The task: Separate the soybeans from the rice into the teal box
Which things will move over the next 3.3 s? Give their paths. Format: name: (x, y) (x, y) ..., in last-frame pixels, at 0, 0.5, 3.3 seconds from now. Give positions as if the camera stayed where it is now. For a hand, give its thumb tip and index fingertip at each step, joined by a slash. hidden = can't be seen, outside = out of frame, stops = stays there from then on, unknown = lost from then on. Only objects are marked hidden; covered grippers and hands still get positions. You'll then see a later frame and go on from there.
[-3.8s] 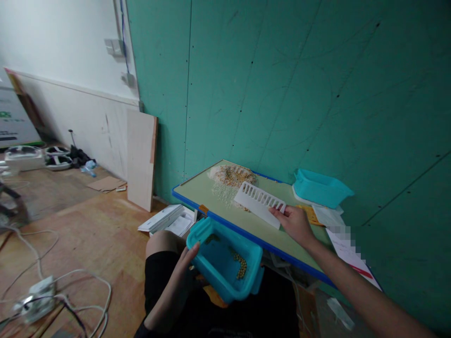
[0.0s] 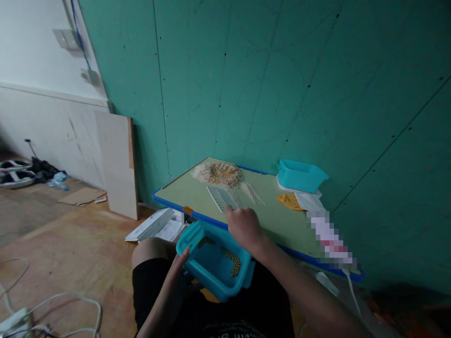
white slotted plastic scraper: (224, 201) (238, 197) (258, 190)
right hand: (234, 213)/(230, 215) (251, 210)/(248, 210) (266, 193)/(272, 202)

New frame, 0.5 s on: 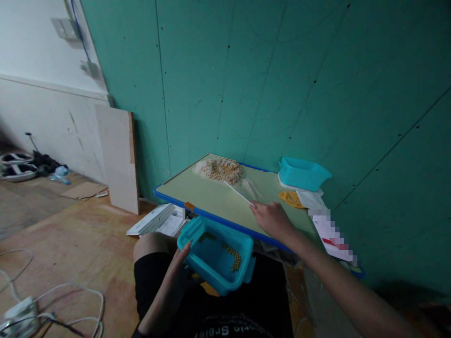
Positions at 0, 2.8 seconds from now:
white slotted plastic scraper: (240, 193) (259, 187)
right hand: (252, 207)/(249, 206) (268, 190)/(273, 199)

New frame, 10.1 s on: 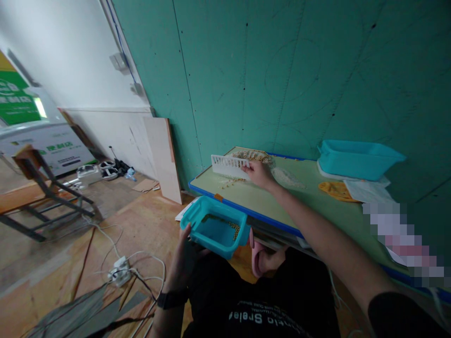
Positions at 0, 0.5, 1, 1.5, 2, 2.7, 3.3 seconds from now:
white slotted plastic scraper: (231, 167) (228, 171) (225, 174) (224, 176) (223, 177) (222, 179) (231, 181)
right hand: (241, 168)/(242, 171) (238, 172)/(238, 175) (234, 175)/(234, 176) (233, 176)/(232, 177) (233, 177)/(231, 178) (230, 180)/(231, 181) (241, 188)/(240, 187)

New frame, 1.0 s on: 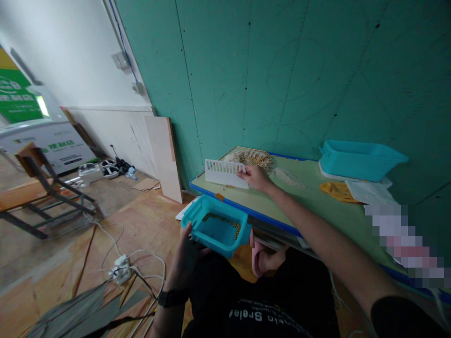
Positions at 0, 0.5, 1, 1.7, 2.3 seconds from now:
right hand: (235, 175)/(235, 175) (234, 175)/(233, 176) (234, 176)/(232, 177) (231, 179)/(232, 180) (242, 188)/(241, 186)

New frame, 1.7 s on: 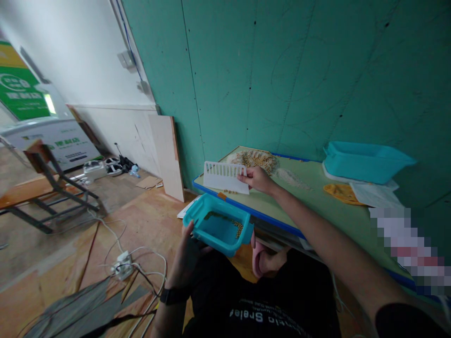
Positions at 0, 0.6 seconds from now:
right hand: (233, 179)/(234, 180) (244, 187)/(243, 186)

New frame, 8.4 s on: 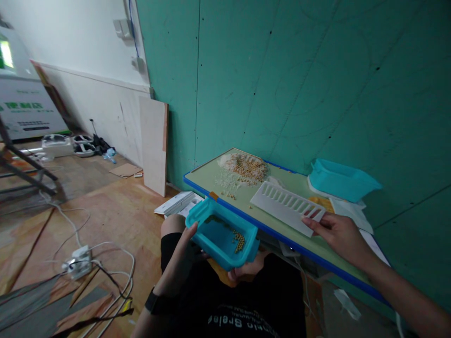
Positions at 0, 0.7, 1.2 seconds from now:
white slotted plastic scraper: (287, 207) (259, 194) (254, 192)
right hand: (300, 216)/(304, 227) (273, 204)/(270, 209) (268, 201)/(265, 206)

